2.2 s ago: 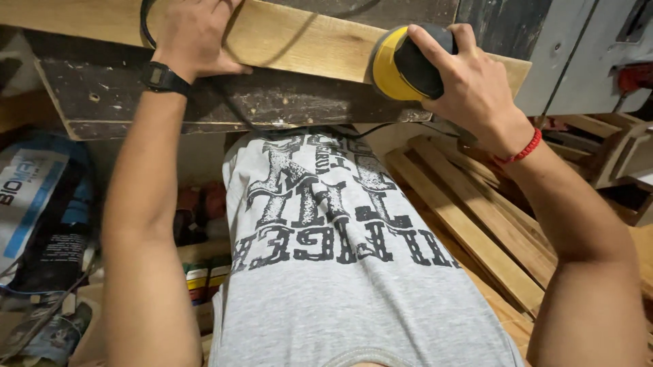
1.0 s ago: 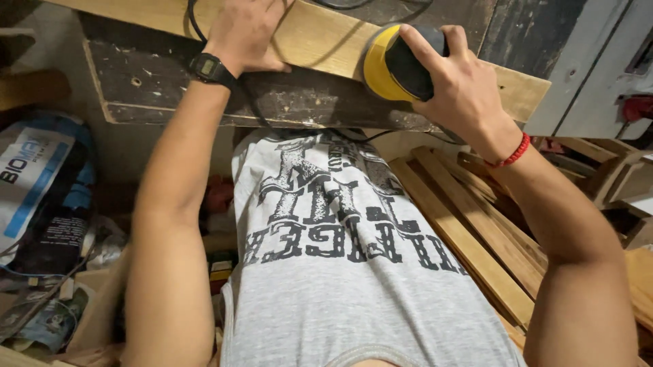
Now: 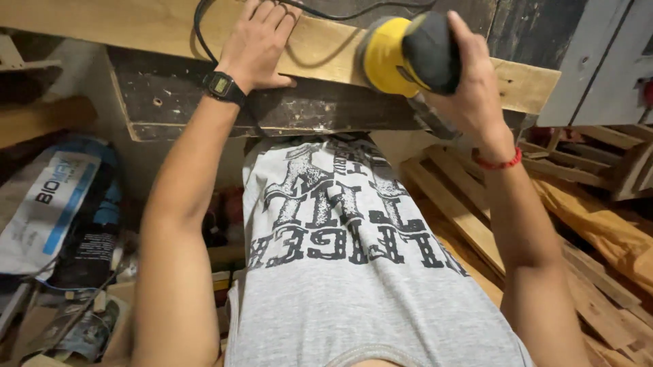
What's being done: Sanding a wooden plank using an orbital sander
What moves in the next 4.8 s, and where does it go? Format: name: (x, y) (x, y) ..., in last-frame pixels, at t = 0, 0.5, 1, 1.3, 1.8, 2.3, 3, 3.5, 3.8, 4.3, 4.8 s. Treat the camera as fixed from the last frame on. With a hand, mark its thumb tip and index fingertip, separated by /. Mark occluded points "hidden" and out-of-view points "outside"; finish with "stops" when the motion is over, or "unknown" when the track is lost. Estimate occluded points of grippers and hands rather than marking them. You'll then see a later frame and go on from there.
yellow and black orbital sander: (411, 56) (479, 82) (484, 90) (443, 71) (453, 61) (446, 52) (470, 43) (554, 71) (530, 71) (421, 52) (462, 56)
long light wooden plank: (291, 43) (295, 43) (294, 37) (294, 29) (296, 20) (303, 15) (311, 15) (311, 19) (311, 24) (308, 34) (303, 23)
left hand: (293, 84)/(295, 11) (286, 80)/(288, 13) (288, 72)/(274, 17) (292, 59)/(272, 16) (295, 41)/(287, 5) (292, 29)/(267, 15) (292, 29)/(279, 1) (297, 31)/(278, 7) (287, 37)/(278, 10) (275, 22)/(285, 12) (287, 44)/(272, 19)
right hand: (429, 86)/(453, 16) (479, 106)/(493, 98) (486, 115)/(498, 98) (442, 93)/(456, 74) (455, 84)/(471, 61) (454, 66)/(466, 48) (468, 71)/(489, 47) (559, 91)/(572, 77) (547, 79)/(551, 70) (437, 44)/(437, 37) (482, 64)/(484, 57)

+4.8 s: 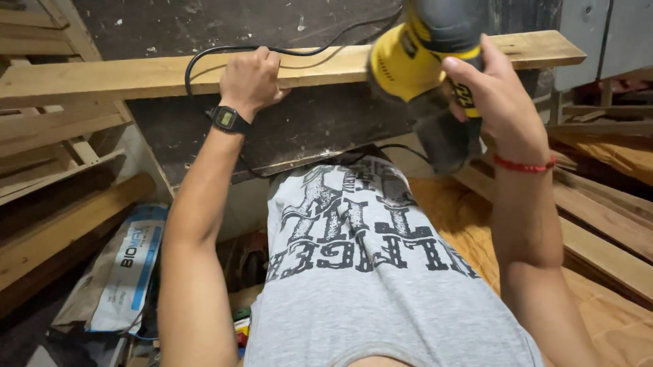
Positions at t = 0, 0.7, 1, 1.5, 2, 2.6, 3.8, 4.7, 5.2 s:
yellow and black orbital sander: (425, 59) (371, 51) (367, 48) (477, 47) (500, 52) (414, 51) (486, 31) (350, 27) (491, 28)
long light wooden plank: (294, 68) (291, 58) (288, 60) (293, 56) (294, 56) (296, 55) (299, 35) (285, 37) (298, 36)
left hand: (285, 88)/(267, 73) (286, 73)/(272, 54) (278, 71)/(274, 51) (294, 72)/(273, 50) (292, 71)/(268, 59) (291, 71)/(267, 55) (284, 57)/(261, 27) (286, 58)/(257, 25) (281, 60)/(256, 25)
right hand: (445, 61)/(447, 53) (371, 94)/(392, 46) (369, 98)/(392, 49) (480, 78)/(496, 65) (495, 93)/(535, 53) (398, 92)/(442, 42) (473, 70)/(535, 37) (348, 92)/(390, 26) (481, 51)/(535, 49)

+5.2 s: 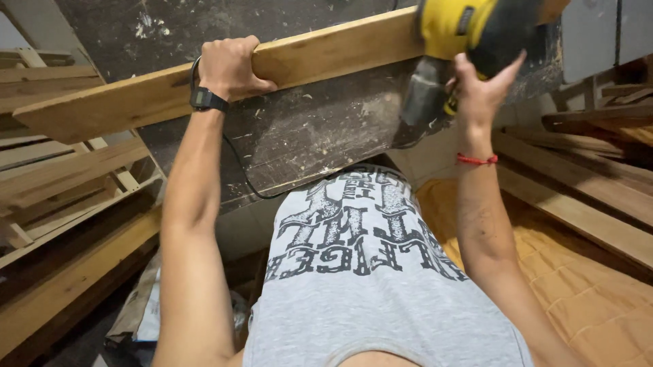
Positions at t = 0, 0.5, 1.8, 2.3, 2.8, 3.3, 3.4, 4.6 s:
yellow and black orbital sander: (469, 33) (383, 45) (405, 70) (321, 88) (461, 51) (522, 49) (522, 52) (581, 49)
long light wooden plank: (286, 63) (287, 65) (291, 82) (273, 87) (297, 83) (317, 89) (319, 90) (333, 84)
left hand: (274, 87)/(246, 60) (277, 90)/(248, 61) (286, 88)/(259, 88) (294, 83)/(260, 92) (298, 89)/(264, 91) (317, 95)/(294, 90) (317, 96)/(296, 93) (318, 97)/(292, 97)
right hand: (459, 58)/(521, 47) (371, 87)/(415, 44) (392, 109)/(451, 57) (320, 137)/(355, 67) (448, 87)/(512, 27) (505, 73)/(579, 25) (500, 77)/(575, 28) (588, 50)/(623, 43)

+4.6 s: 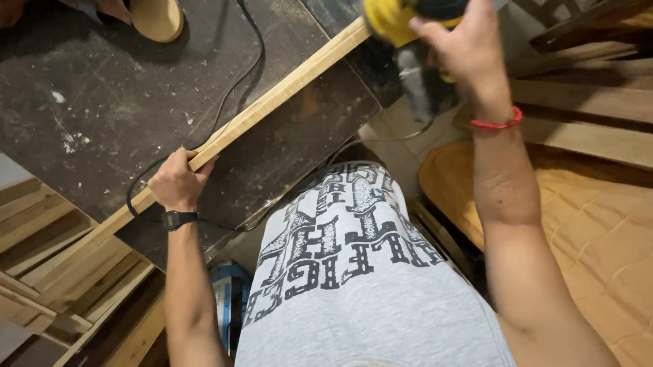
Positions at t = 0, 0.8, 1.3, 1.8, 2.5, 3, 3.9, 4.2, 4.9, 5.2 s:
yellow and black orbital sander: (413, 22) (347, 46) (378, 14) outside outside outside outside outside (367, 34) (395, 4)
long light wooden plank: (227, 135) (219, 129) (219, 125) (220, 125) (232, 128) (232, 120) (236, 130) (234, 133) (245, 131) (247, 137)
left hand: (215, 152)/(192, 161) (208, 147)/(182, 159) (215, 152)/(178, 161) (213, 157)/(179, 155) (220, 166)/(202, 154) (219, 164)/(200, 151) (226, 169)/(195, 161) (223, 163)/(191, 166) (228, 162)/(207, 156) (230, 166)/(207, 175)
right hand: (417, 22)/outside (348, 92)/(387, 17) (382, 29)/outside outside (322, 12)/outside unknown

